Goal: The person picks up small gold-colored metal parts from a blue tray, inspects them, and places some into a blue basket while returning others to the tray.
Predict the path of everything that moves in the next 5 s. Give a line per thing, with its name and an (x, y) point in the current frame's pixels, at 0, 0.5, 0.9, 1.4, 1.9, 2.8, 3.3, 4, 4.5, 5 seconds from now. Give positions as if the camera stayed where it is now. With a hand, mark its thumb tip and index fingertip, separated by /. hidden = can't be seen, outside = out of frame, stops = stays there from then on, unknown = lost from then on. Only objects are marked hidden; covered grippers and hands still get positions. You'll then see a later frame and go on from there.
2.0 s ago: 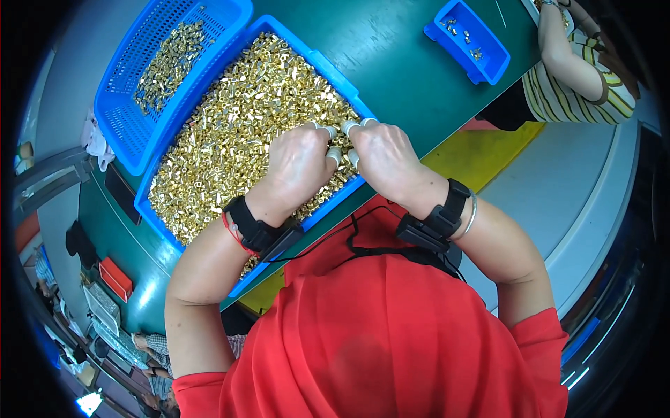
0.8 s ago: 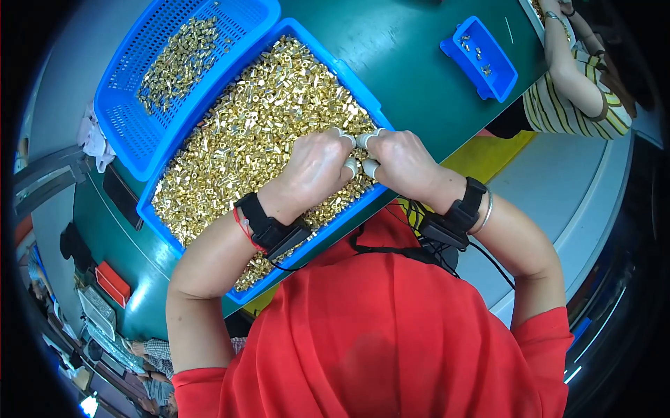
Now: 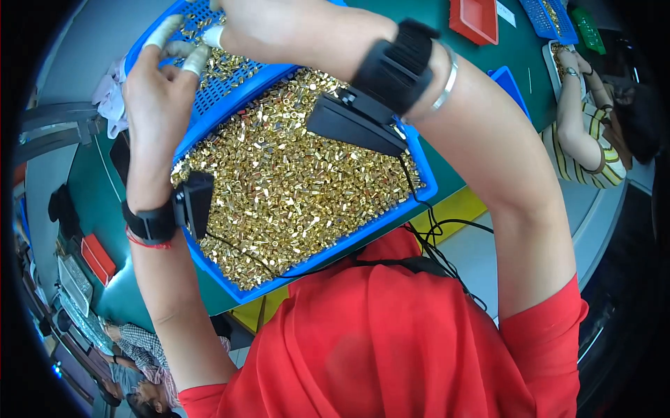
left hand: (212, 56)/(202, 35) (345, 192)/(351, 183) (348, 212)/(351, 197) (346, 211)/(343, 201) (342, 208)/(338, 198) (343, 211)/(333, 210) (341, 216)/(333, 212) (219, 81)/(214, 61) (289, 182)/(306, 172) (328, 220)/(334, 203)
right hand: (227, 32)/(222, 16) (396, 192)/(391, 181) (378, 213)/(372, 200) (369, 208)/(369, 200) (365, 205)/(370, 199) (363, 206)/(367, 196) (360, 207)/(358, 191) (271, 74)/(273, 53) (360, 184)/(352, 171) (374, 193)/(366, 183)

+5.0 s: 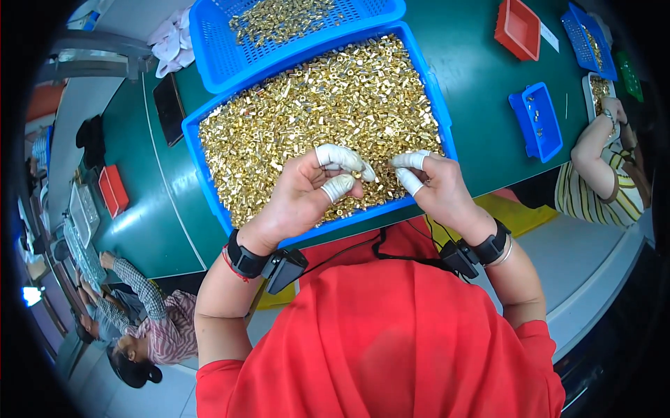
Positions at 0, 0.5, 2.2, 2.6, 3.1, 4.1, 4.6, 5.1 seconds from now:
bunch of small gold metal parts: hidden hidden (375, 157) (376, 162) (321, 52) (320, 45) hidden hidden
left hand: (352, 178)/(362, 163) (326, 96)/(316, 72) (356, 167)/(355, 163) (356, 169)/(356, 164) (310, 65)/(308, 53) (285, 59)/(276, 34) (293, 131)/(293, 114) (332, 148)/(326, 141)
right hand: (401, 173)/(395, 161) (410, 161)/(405, 146) (386, 167)/(383, 150) (383, 168)/(378, 151) (331, 65)/(325, 46) (322, 55)/(303, 18) (356, 105)/(343, 91) (361, 138)/(359, 122)

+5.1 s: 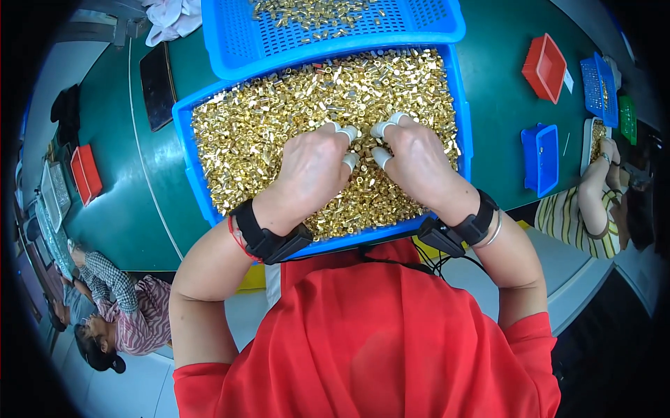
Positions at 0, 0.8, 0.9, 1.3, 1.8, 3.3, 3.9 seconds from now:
bunch of small gold metal parts: hidden (357, 153) (358, 154) (353, 156) (338, 71) hidden hidden
left hand: (347, 159)/(341, 151) (341, 161)/(338, 154) (343, 161)/(341, 152) (336, 165)/(335, 159) (331, 80)/(334, 63) (305, 56)/(303, 37) (373, 169)/(376, 157)
right hand: (379, 153)/(380, 136) (376, 155)/(375, 147) (374, 155)/(378, 148) (370, 161)/(377, 151) (351, 78)/(347, 64) (406, 55)/(405, 25) (410, 168)/(407, 152)

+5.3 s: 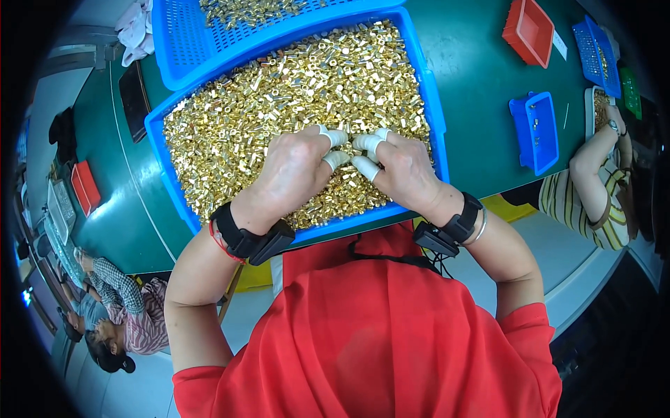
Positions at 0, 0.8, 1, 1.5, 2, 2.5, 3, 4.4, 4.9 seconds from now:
bunch of small gold metal parts: (351, 149) (332, 165) (323, 161) (265, 2) hidden hidden hidden hidden hidden
bunch of small gold metal parts: hidden hidden hidden hidden hidden hidden hidden (372, 142) (304, 124)
left hand: (337, 157)/(341, 138) (321, 173)/(330, 150) (312, 173)/(322, 151) (249, 15)/outside (328, 134)/(334, 116) (362, 141)/(364, 128) (364, 139)/(364, 130) (354, 151)/(355, 138) (293, 133)/(291, 121)
right hand: (361, 160)/(360, 143) (338, 177)/(338, 159) (332, 176)/(330, 157) (282, 4)/outside (385, 116)/(383, 103) (393, 150)/(393, 137) (386, 153)/(390, 135) (374, 156)/(379, 138) (311, 135)/(312, 113)

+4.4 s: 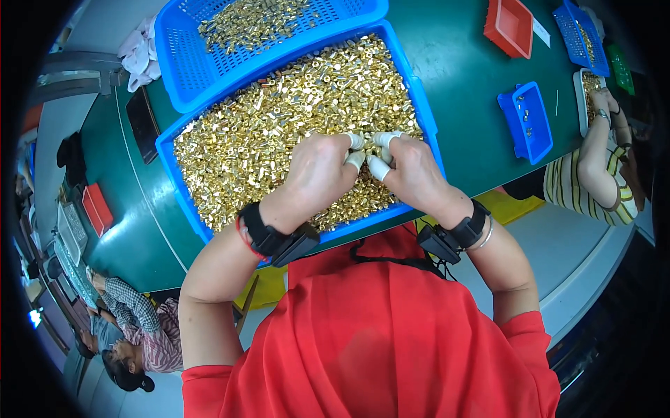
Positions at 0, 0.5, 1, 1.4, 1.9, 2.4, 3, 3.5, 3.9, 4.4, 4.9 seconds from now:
bunch of small gold metal parts: (370, 148) (305, 137) (309, 137) (315, 162) (307, 181) (285, 200) (282, 173) (284, 153) hidden hidden hidden
left hand: (353, 159)/(354, 147) (295, 146)/(293, 136) (298, 143)/(295, 131) (303, 170)/(301, 161) (296, 198)/(297, 187) (277, 211)/(272, 196) (276, 184)/(278, 163) (264, 156)/(278, 147) (242, 121)/(252, 104) (269, 162)/(267, 146) (263, 154)/(262, 140)
right hand: (373, 161)/(376, 144) (313, 147)/(312, 126) (317, 148)/(313, 127) (319, 174)/(311, 151) (309, 202)/(307, 186) (292, 212)/(278, 188) (293, 188)/(275, 159) (302, 145)/(291, 143) (269, 98)/(270, 91) (310, 158)/(305, 144) (264, 97)/(259, 83)

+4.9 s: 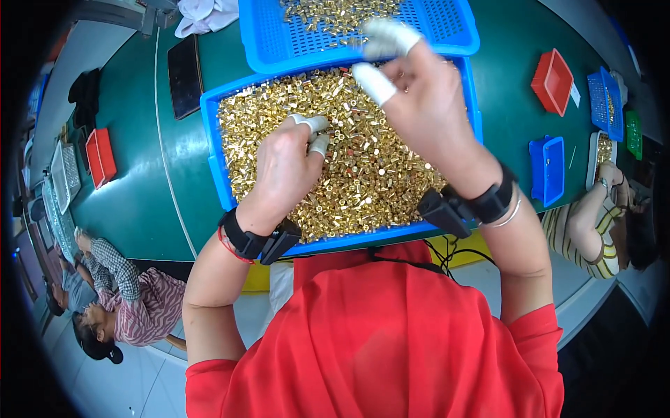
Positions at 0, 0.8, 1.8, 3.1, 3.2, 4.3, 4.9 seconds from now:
left hand: (323, 142)/(324, 127) (325, 152)/(320, 147) (331, 154)/(327, 146) (323, 155)/(337, 131) (322, 158)/(335, 132) (327, 194)/(326, 188) (336, 192)/(336, 184)
right hand: (362, 88)/(360, 73) (356, 140)/(356, 134) (357, 145)/(356, 136) (369, 153)/(364, 142) (368, 155)/(364, 144) (369, 183)/(364, 174) (369, 192)/(365, 184)

